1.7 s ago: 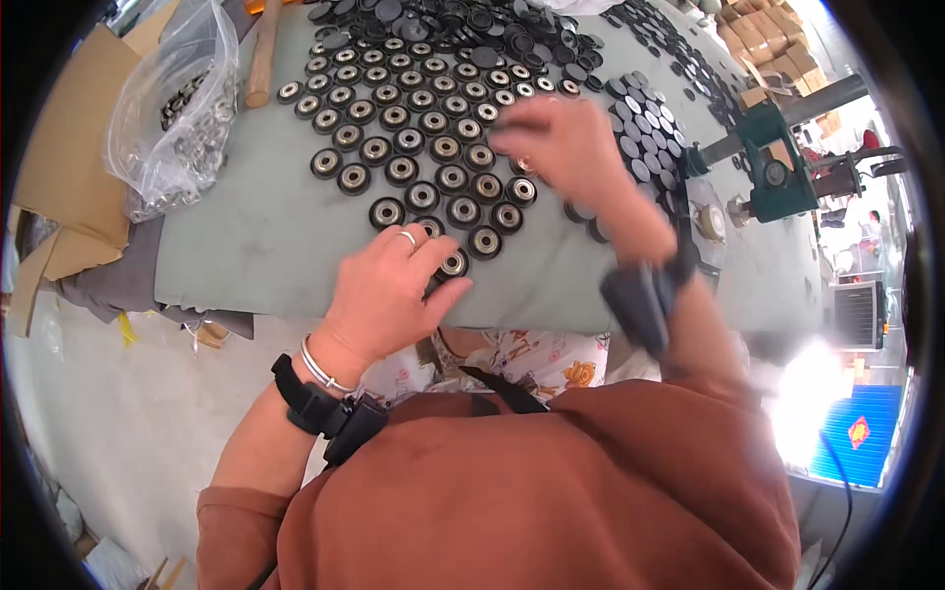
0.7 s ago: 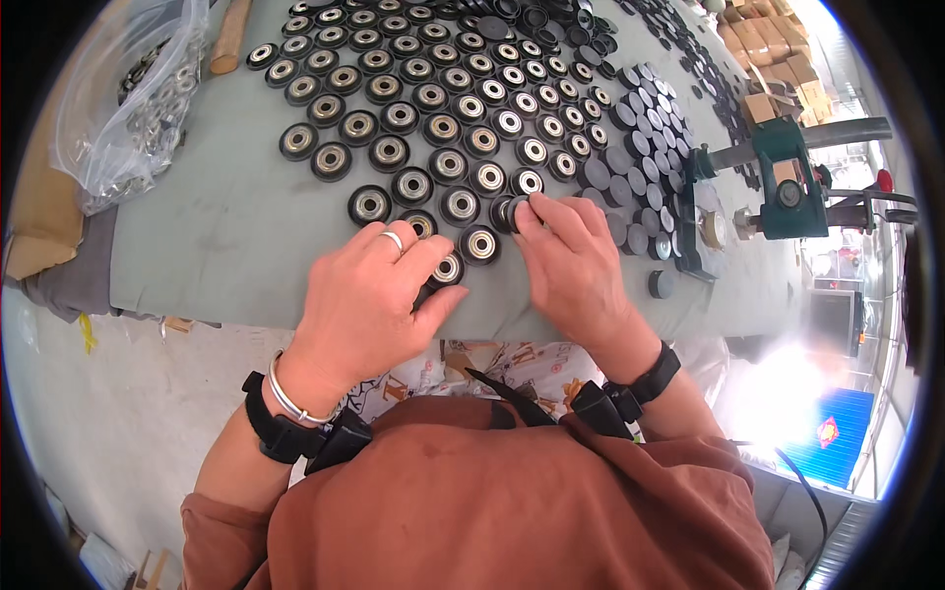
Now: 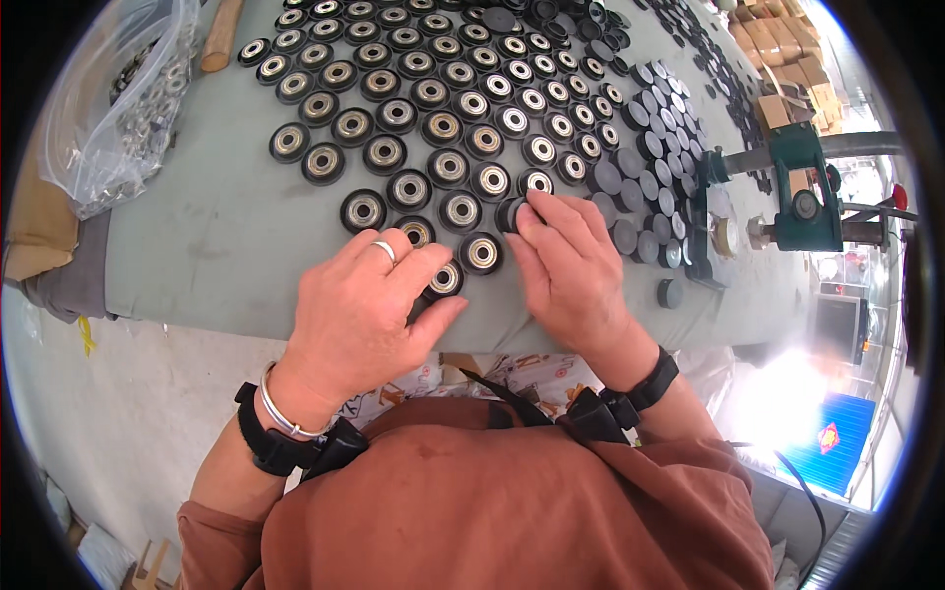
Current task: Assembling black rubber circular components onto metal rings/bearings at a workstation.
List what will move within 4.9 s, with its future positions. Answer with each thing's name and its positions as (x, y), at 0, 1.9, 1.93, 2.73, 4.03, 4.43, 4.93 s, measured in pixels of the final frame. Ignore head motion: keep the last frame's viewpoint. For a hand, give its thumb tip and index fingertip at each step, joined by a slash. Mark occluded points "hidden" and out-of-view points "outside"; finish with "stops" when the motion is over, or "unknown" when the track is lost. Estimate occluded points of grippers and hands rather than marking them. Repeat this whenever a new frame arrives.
black round cap: (512, 215) (559, 245) stops
black round cap: hidden (587, 47) (605, 61) (607, 94) hidden hidden hidden
black round cap: hidden hidden hidden hidden hidden (605, 35) (587, 68)
right hand: (516, 247)/(520, 213) (580, 38)/(578, 35) (604, 49)/(599, 47) (606, 94)/(605, 86) (617, 45)/(624, 38) (599, 40)/(607, 29) (593, 76)/(591, 73)

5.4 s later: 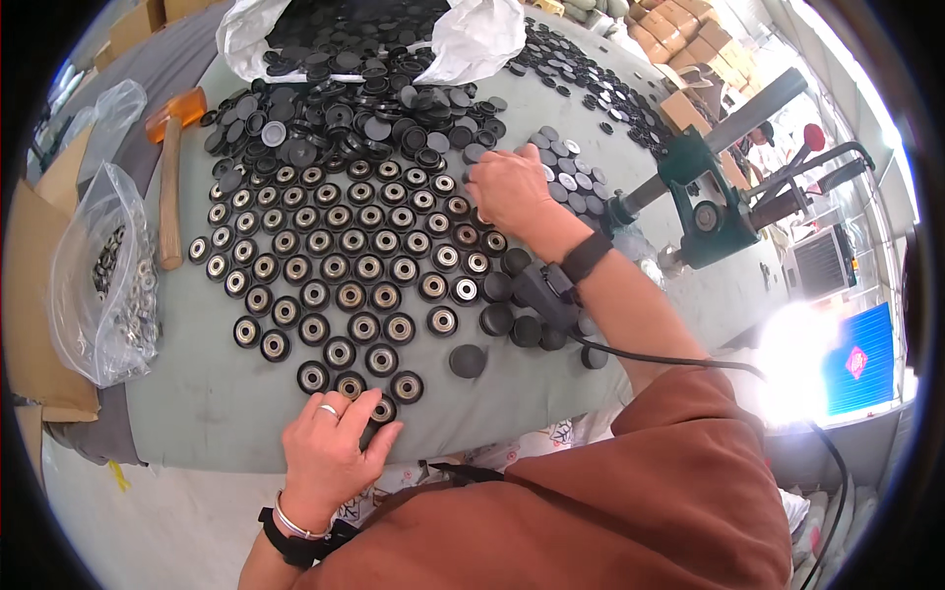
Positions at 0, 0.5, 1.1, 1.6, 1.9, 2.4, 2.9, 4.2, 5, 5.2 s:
black round cap: hidden (495, 121) (455, 126) (441, 179) (440, 181) hidden hidden hidden hidden hidden
right hand: (474, 187)/(484, 189) (496, 133)/(496, 121) (452, 136)/(455, 125) (449, 195)/(445, 185) (447, 194)/(448, 188) (494, 184)/(506, 187) (462, 96)/(460, 90) (438, 176)/(438, 170) (461, 99)/(483, 108) (453, 93)/(475, 100)

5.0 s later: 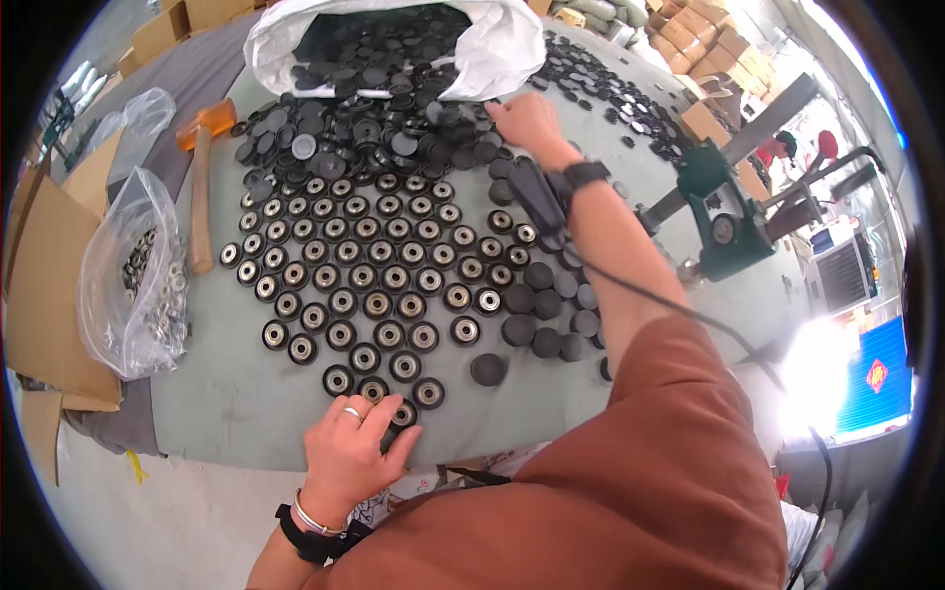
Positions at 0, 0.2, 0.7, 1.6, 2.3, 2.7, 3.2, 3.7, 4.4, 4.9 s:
black round cap: hidden (484, 105) (461, 148) (447, 183) hidden hidden hidden hidden hidden hidden
black round cap: hidden hidden hidden hidden (447, 140) (519, 182) (529, 224) (526, 231) (524, 233) hidden
right hand: (488, 114)/(510, 123) (481, 107)/(503, 115) (452, 168)/(453, 150) (466, 209)/(461, 197) (443, 152)/(452, 142) (509, 197)/(514, 187) (535, 239)/(532, 231) (537, 240)/(530, 229) (535, 239)/(533, 227) (491, 118)/(486, 112)

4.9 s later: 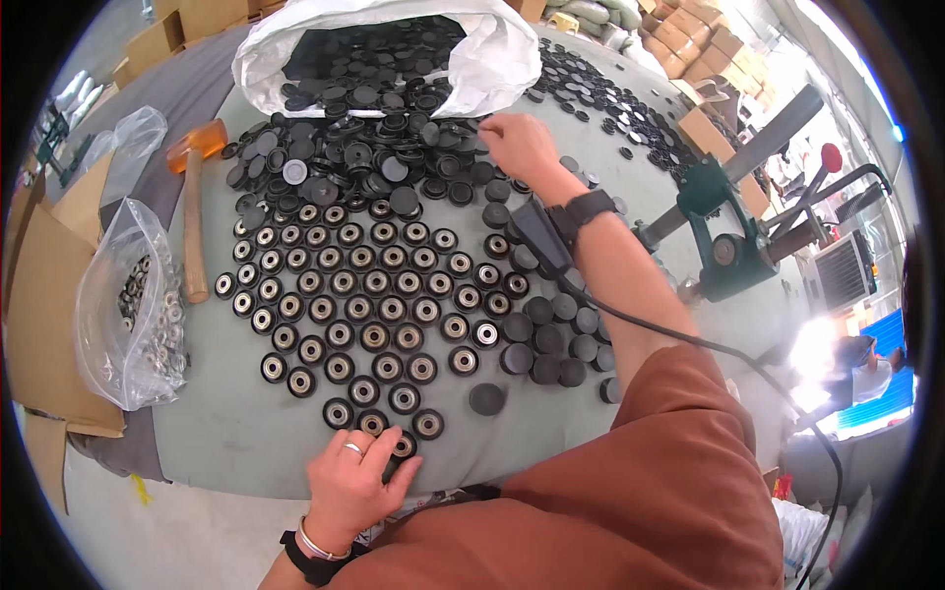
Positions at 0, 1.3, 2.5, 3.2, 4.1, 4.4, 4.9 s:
black round cap: hidden (502, 118) (497, 239) (495, 241) hidden hidden hidden
black round cap: hidden hidden hidden hidden (519, 136) (537, 275) (515, 282)
right hand: (485, 136)/(480, 129) (508, 126)/(507, 114) (511, 251)/(500, 244) (506, 259)/(499, 259) (523, 151)/(527, 142) (537, 282)/(530, 267) (525, 302)/(520, 291)

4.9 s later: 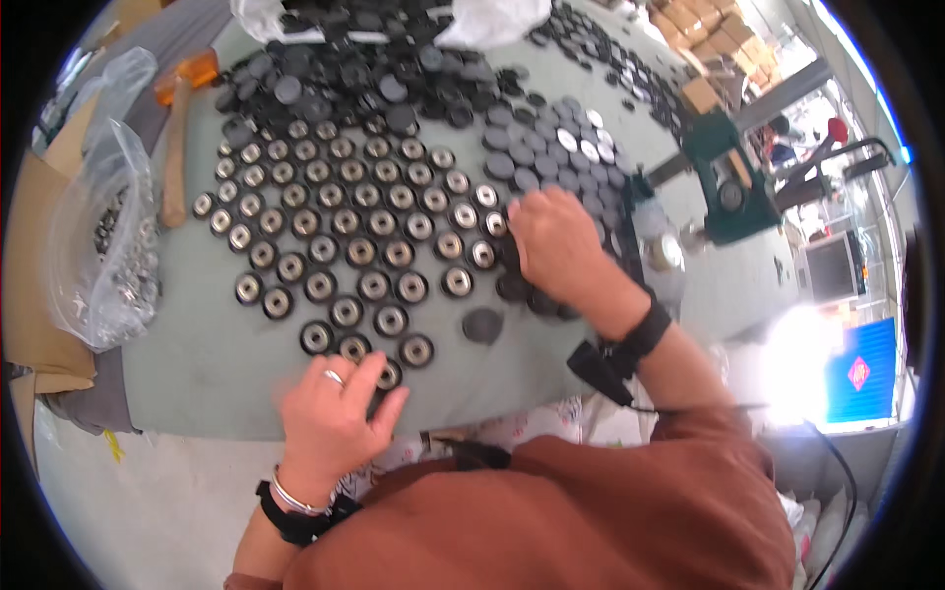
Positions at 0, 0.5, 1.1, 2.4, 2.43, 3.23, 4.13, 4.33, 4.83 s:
black round cap: hidden hidden (476, 92) (473, 141) (472, 141) (439, 161) hidden hidden hidden
black round cap: hidden hidden hidden hidden hidden hidden (439, 108) (448, 134) (463, 160)
right hand: (523, 231)/(519, 221) (512, 225)/(522, 220) (478, 101)/(483, 93) (473, 151)/(465, 131) (472, 151)/(464, 130) (448, 181)/(449, 171) (440, 100)/(441, 102) (443, 131)/(447, 127) (468, 180)/(465, 158)

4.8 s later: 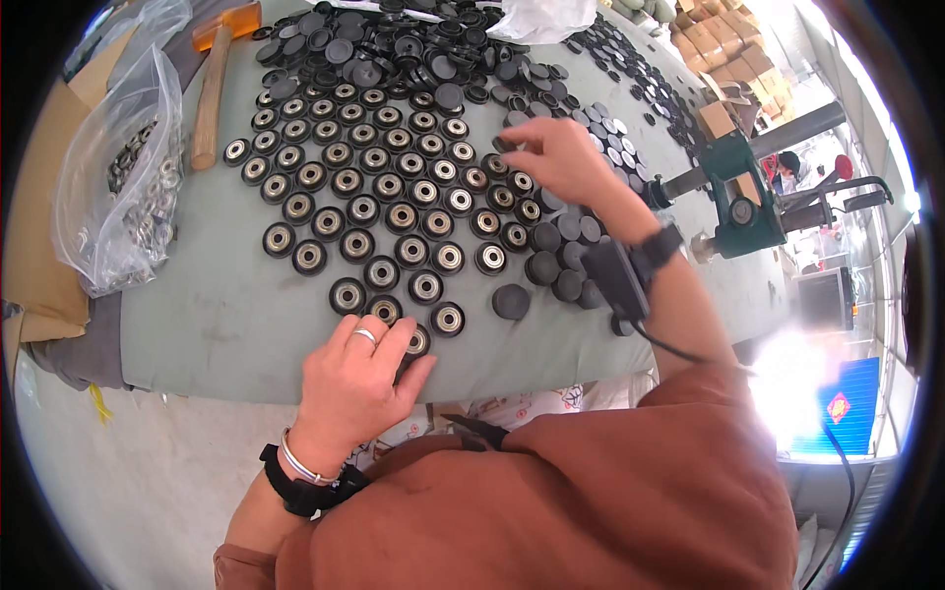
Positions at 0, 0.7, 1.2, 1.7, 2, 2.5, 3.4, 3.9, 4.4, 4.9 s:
black round cap: (505, 143) (494, 162) (500, 162) (500, 162) (500, 162) (500, 162) (514, 150) stops
black round cap: hidden hidden (516, 92) (529, 176) (523, 181) (522, 184) hidden hidden hidden hidden
right hand: (505, 162)/(503, 142) (502, 185)/(505, 178) (512, 90)/(533, 84) (539, 182)/(536, 172) (531, 194)/(524, 185) (531, 200)/(524, 192) (522, 164)/(512, 143) (536, 255)/(540, 234) (545, 226)/(543, 217) (513, 61)/(511, 54)

